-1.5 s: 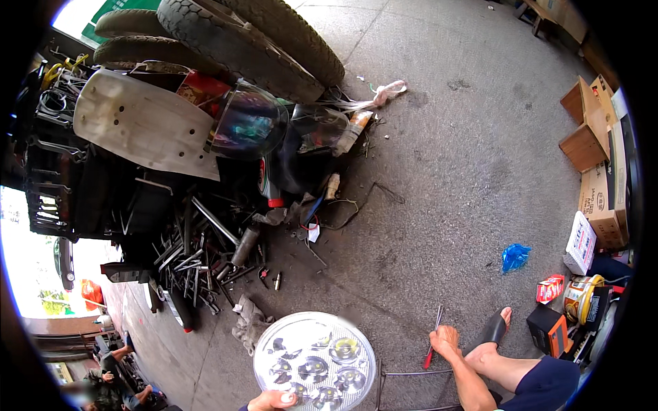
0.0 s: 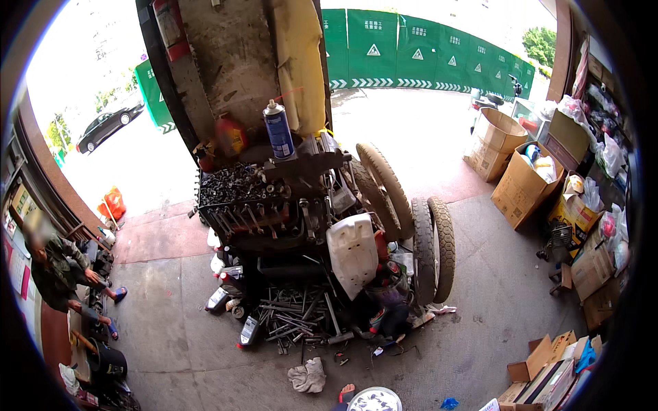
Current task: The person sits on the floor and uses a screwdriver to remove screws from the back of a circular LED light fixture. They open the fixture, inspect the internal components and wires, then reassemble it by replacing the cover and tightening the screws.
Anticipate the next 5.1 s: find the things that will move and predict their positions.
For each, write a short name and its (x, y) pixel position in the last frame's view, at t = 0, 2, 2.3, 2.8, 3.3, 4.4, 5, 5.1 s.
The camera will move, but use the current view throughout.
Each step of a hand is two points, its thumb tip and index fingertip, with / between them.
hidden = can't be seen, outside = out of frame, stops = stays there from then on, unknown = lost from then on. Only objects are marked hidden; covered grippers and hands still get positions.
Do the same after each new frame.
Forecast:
round LED light fixture: (374, 402) (191, 401) (185, 379) (190, 382) (202, 392) (190, 363) (234, 398) (240, 406)
red-handled screwdriver: hidden (230, 399) (226, 378) (234, 385) (245, 387) (247, 382) (284, 410) outside
small metal bolt: hidden (228, 268) (238, 253) (242, 186) hidden hidden hidden hidden
left hand: outside outside/(193, 403) (177, 402)/(188, 380) outside/(197, 397) outside/(213, 404) (189, 389)/(200, 376) outside/(234, 403) outside/(240, 408)
right hand: outside (232, 268)/(223, 262) (240, 250)/(235, 249) (241, 183)/(240, 181) (231, 162)/(232, 162) (206, 351)/(225, 364) (245, 398)/(247, 394) (256, 402)/(257, 400)

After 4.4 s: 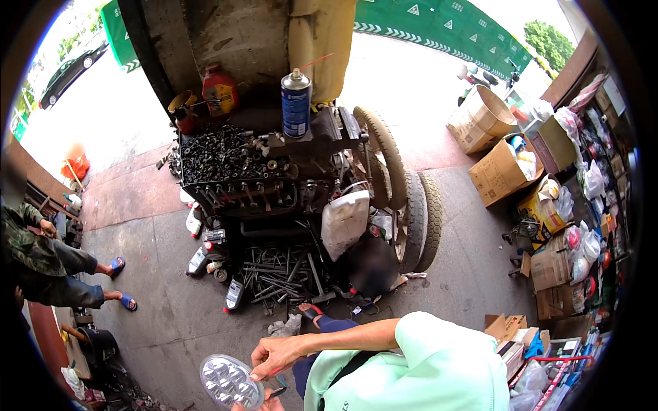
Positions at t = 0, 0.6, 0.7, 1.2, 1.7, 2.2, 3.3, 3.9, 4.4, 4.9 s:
round LED light fixture: (230, 382) (277, 395) (284, 400) (361, 360) (382, 344) (349, 353) (338, 346) (340, 352) (338, 362) (355, 356)
red-handled screwdriver: (280, 380) (320, 401) (325, 408) (388, 387) (408, 382) (389, 371) hidden hidden (379, 374) (376, 370)
left hand: (235, 404)/(234, 385) outside/(271, 400) outside/(279, 404) (357, 383)/(356, 370) (385, 371)/(379, 360) (348, 371)/(341, 359) (335, 370)/(335, 359) (334, 370)/(337, 360) (332, 379)/(334, 367) (333, 370)/(350, 362)
right hand: (253, 377)/(266, 376) (291, 400)/(285, 392) (300, 401)/(295, 395) (389, 362)/(376, 356) (407, 337)/(398, 336) (386, 348)/(387, 343) (385, 379)/(387, 379) (393, 376)/(391, 379) (404, 383)/(403, 385) (384, 382)/(383, 387)

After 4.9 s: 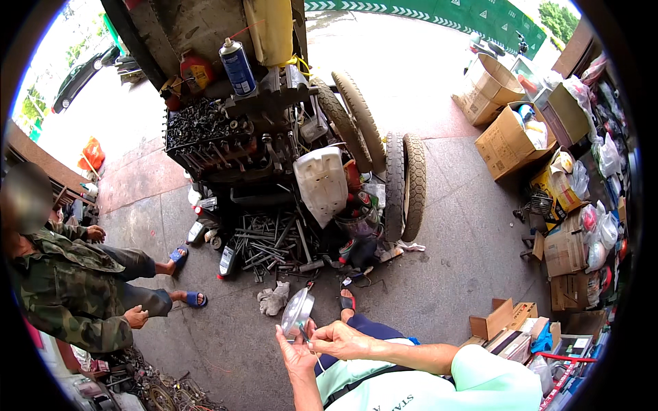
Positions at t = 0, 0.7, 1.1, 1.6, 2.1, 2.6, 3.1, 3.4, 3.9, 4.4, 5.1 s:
round LED light fixture: (297, 313) (324, 300) (320, 293) (322, 293) (320, 295) (349, 250) (355, 207) (352, 211) stops
red-handled screwdriver: (319, 334) (318, 327) (318, 325) (321, 324) (311, 333) (281, 351) (326, 355) (324, 352) (328, 344) (326, 350) (322, 357)
thin metal wrench: hidden (297, 315) (294, 312) (296, 310) (281, 320) (283, 359) (330, 362) (326, 359) (329, 350) (302, 345) (316, 342)
left hand: (277, 326)/(301, 324) (322, 313)/(319, 318) (314, 309)/(316, 311) (319, 306)/(317, 308) (293, 310)/(300, 314) (257, 354)/(264, 352) (303, 359)/(311, 357) (303, 357)/(309, 354) (308, 349)/(314, 346) (306, 342)/(316, 345) (317, 343)/(318, 344)
right hand: (309, 344)/(313, 351) (324, 321)/(332, 325) (321, 318)/(327, 325) (319, 318)/(328, 321) (321, 307)/(325, 317) (352, 253)/(353, 259) (363, 207)/(362, 210) (359, 231)/(358, 235) (362, 239)/(367, 240) (327, 321)/(327, 331) (315, 366)/(321, 372)

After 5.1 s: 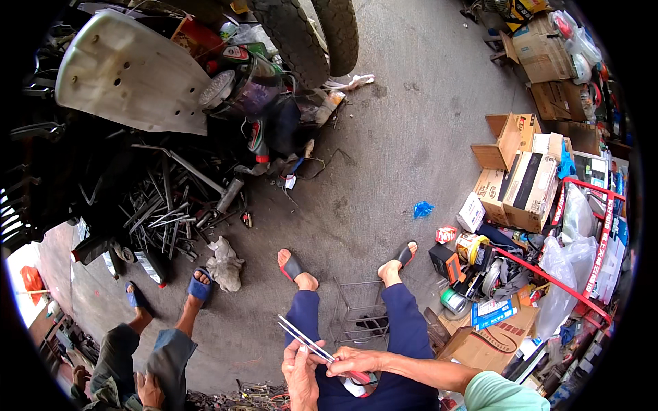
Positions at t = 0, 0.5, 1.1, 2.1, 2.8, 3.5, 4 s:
red-handled screwdriver: (327, 357) (378, 302) hidden (400, 247) (390, 264) (379, 282) (391, 287)
thin metal wrench: (302, 342) (361, 285) hidden hidden hidden (384, 271) (392, 277)
red test wire with clips: hidden hidden hidden (453, 354) (453, 354) (452, 348) (462, 289)
left hand: (304, 346)/(308, 340) (375, 291)/(378, 294) (367, 270)/(368, 270) (397, 258)/(396, 265) (387, 250)/(384, 257) (386, 274)/(381, 279) (402, 282)/(398, 280)
right hand: (327, 374)/(342, 375) (381, 322)/(387, 324) (390, 292)/(389, 293) (398, 290)/(394, 290) (476, 290)/(470, 290) (451, 348)/(449, 350) (457, 304)/(454, 305)

